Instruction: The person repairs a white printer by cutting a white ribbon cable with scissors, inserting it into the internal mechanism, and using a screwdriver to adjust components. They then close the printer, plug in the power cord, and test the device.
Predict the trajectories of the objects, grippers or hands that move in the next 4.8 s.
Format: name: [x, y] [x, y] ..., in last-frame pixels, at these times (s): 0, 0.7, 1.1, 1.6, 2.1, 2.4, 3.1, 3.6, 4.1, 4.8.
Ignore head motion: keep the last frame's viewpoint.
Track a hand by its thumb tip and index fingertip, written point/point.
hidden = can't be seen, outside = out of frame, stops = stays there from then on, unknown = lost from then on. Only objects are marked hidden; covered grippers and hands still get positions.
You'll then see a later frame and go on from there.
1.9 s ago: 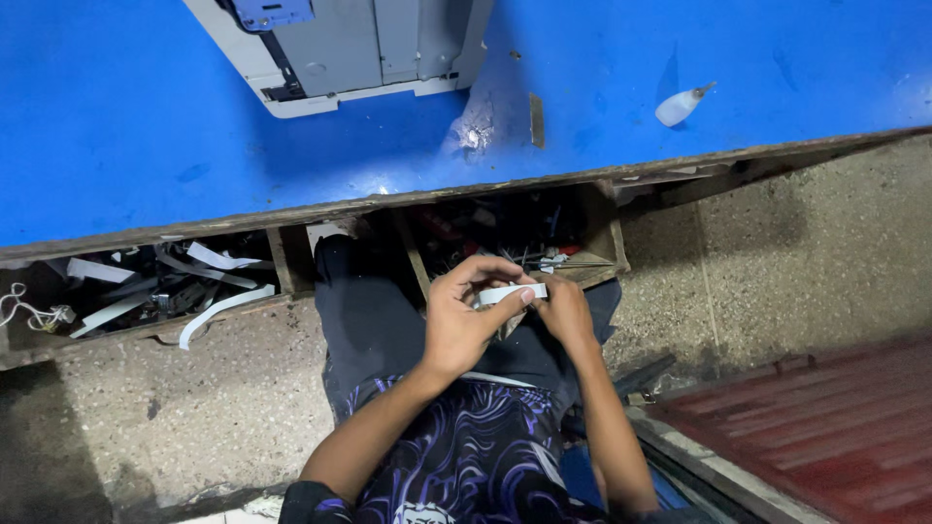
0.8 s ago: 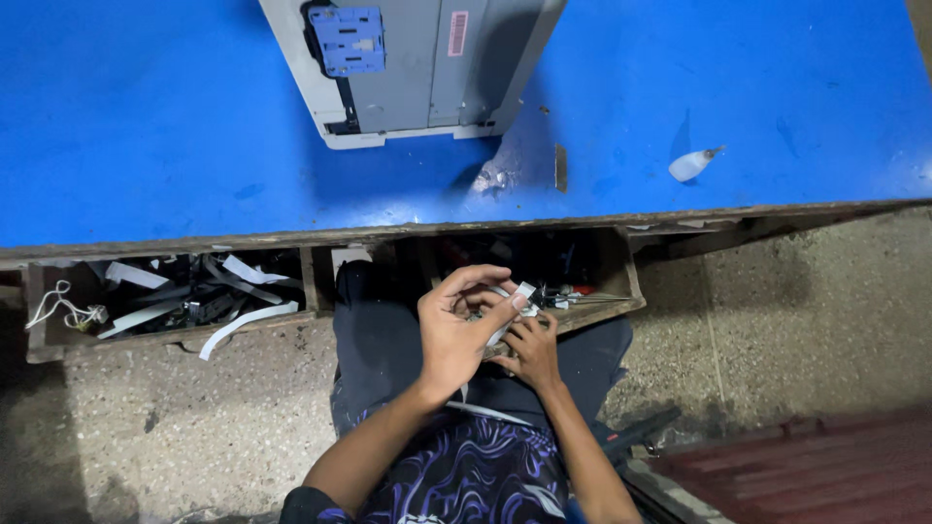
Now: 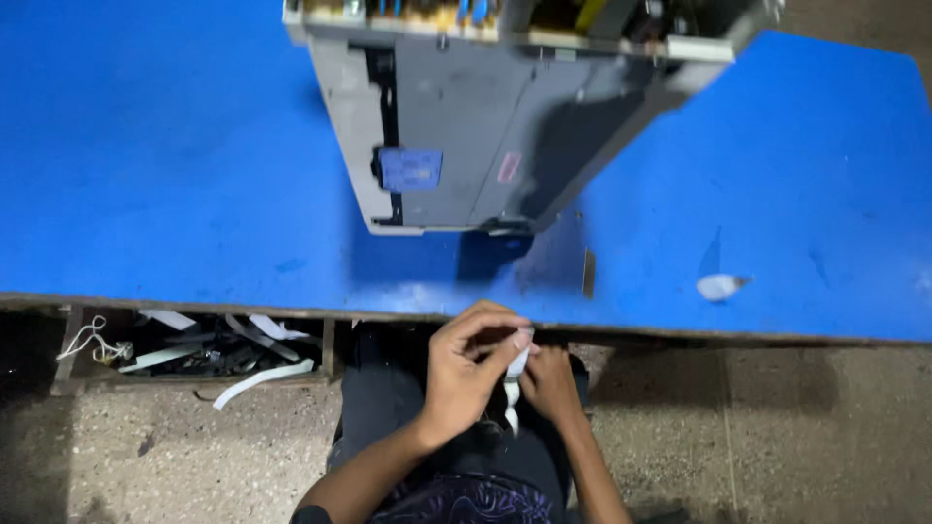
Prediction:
white ribbon cable: [514, 383] [599, 152] outside outside outside outside outside outside outside outside
left hand: [522, 337]/[524, 323] [602, 144]/[590, 119] outside outside outside outside outside outside outside outside
right hand: [506, 357]/[507, 335] [607, 196]/[623, 155] outside outside outside outside outside outside outside outside

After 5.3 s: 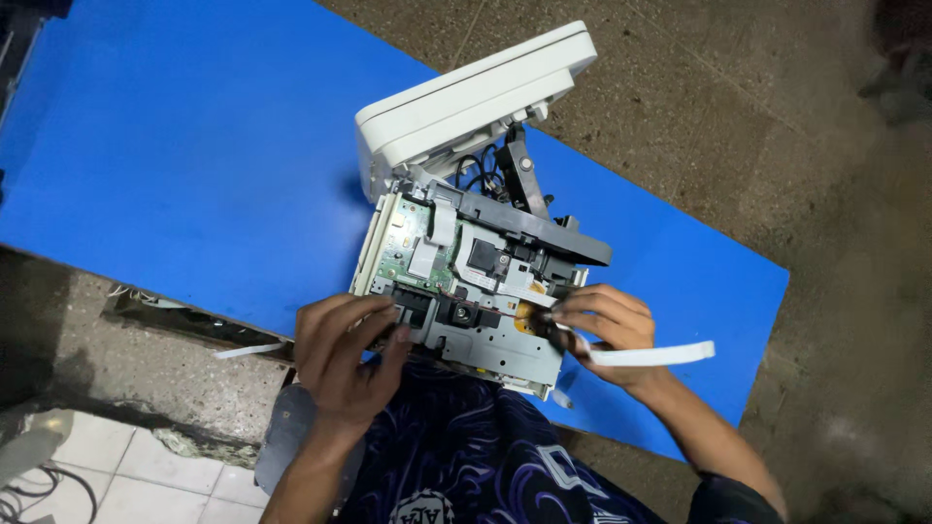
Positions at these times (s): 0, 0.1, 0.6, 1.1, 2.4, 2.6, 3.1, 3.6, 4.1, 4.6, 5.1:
white ribbon cable: [633, 357] [663, 336] [621, 341] [614, 330] [595, 340] [593, 338] [602, 303] [622, 306] [573, 326] [591, 328] [568, 341]
left hand: [404, 319]/[391, 311] [420, 312]/[407, 305] [435, 304]/[434, 285] [572, 306]/[603, 296] [677, 222]/[703, 206] [673, 221]/[694, 206] [675, 220]/[696, 204] [675, 222]/[698, 206] [672, 217]/[690, 199] [673, 213]/[696, 192] [676, 207]/[699, 185]
right hand: [561, 325]/[565, 316] [571, 328]/[579, 324] [553, 318]/[576, 323] [549, 304]/[567, 311] [534, 295]/[585, 299] [530, 296]/[583, 299] [533, 287]/[638, 263] [556, 280]/[681, 237] [542, 294]/[633, 252] [537, 291]/[632, 249] [545, 286]/[629, 246]

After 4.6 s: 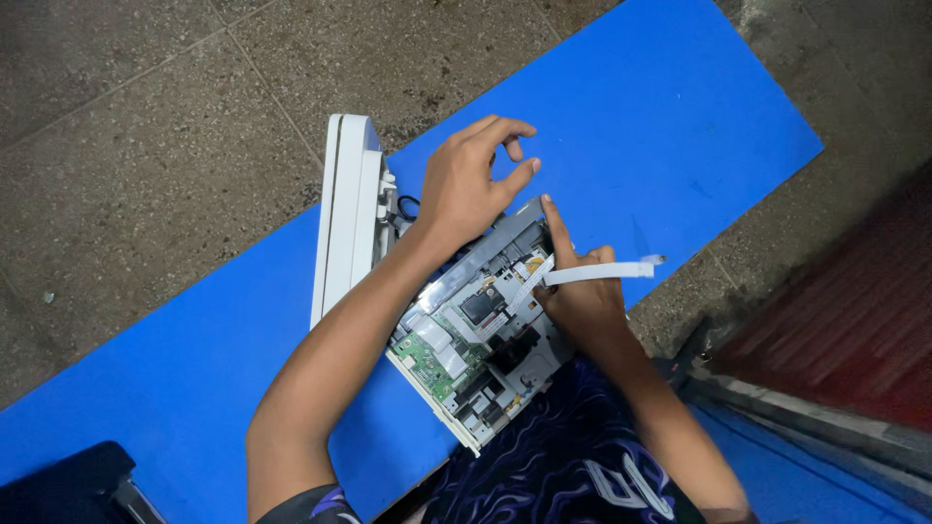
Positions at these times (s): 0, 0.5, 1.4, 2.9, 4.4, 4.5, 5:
white ribbon cable: [591, 272] [590, 300] [569, 296] [506, 306] [470, 317] [470, 318] [462, 326]
left hand: [536, 167]/[531, 136] [532, 161]/[526, 130] [522, 163]/[516, 132] [496, 345]/[476, 320] [466, 352]/[452, 344] [467, 357]/[456, 351] [458, 359]/[448, 353]
right hand: [533, 289]/[548, 200] [533, 281]/[544, 198] [528, 285]/[551, 203] [543, 313]/[527, 298] [490, 306]/[484, 287] [490, 308]/[481, 291] [479, 317]/[467, 305]

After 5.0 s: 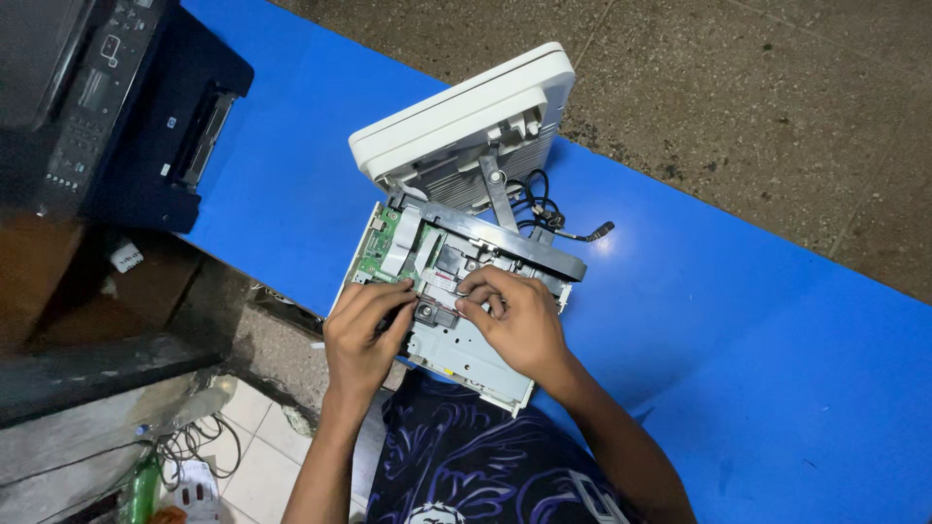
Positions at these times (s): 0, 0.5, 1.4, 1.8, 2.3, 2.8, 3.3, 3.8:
white ribbon cable: [443, 295] [444, 299] [458, 304] [466, 308] [455, 294] [458, 295] [454, 336] [541, 344]
left hand: [411, 306]/[410, 293] [406, 299]/[407, 286] [434, 298]/[437, 293] [443, 292]/[440, 277] [450, 288]/[443, 266] [448, 286]/[435, 277] [379, 278]/[380, 268] [367, 272]/[373, 258]
right hand: [459, 307]/[466, 291] [466, 314]/[465, 294] [466, 310]/[486, 300] [472, 309]/[480, 297] [444, 297]/[456, 280] [458, 301]/[464, 274] [466, 349]/[478, 328] [506, 397]/[511, 397]

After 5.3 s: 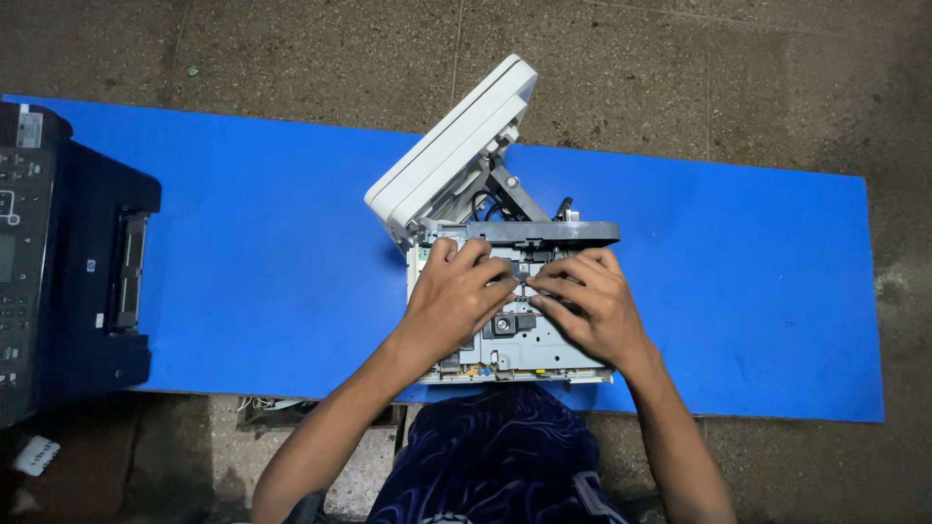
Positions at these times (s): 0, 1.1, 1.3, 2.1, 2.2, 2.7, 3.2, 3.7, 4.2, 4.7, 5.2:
white ribbon cable: [526, 290] [521, 288] [521, 286] [537, 288] [537, 288] [576, 303] [593, 305] stops
left hand: [509, 299]/[513, 285] [507, 296]/[514, 283] [508, 295]/[512, 281] [492, 310]/[482, 289] [492, 306]/[480, 283] [498, 297]/[477, 288] [489, 321]/[479, 302] [581, 443]/[577, 431] [548, 397]/[549, 381] [548, 454]/[557, 442] [550, 451]/[557, 444]
right hand: [534, 303]/[534, 285] [527, 308]/[532, 278] [525, 306]/[530, 278] [523, 310]/[551, 264] [523, 307]/[561, 270] [581, 330]/[598, 328] [592, 467]/[603, 461] [581, 484]/[572, 447] [568, 410]/[568, 392] [568, 465]/[574, 445] [585, 431]/[587, 416]

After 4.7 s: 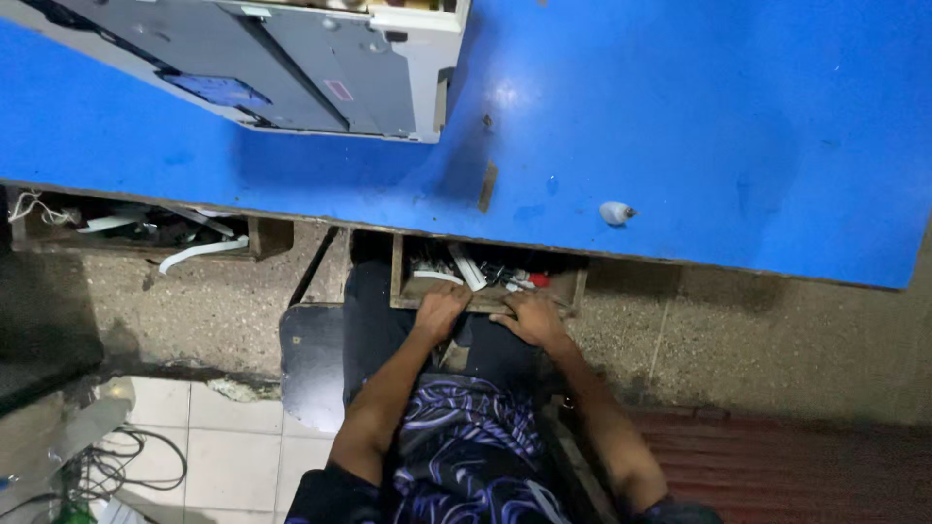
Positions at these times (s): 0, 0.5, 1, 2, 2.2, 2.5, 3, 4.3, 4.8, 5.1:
right hand: [482, 314]/[494, 292] [511, 275]/[520, 262] [517, 264]/[528, 254] unknown

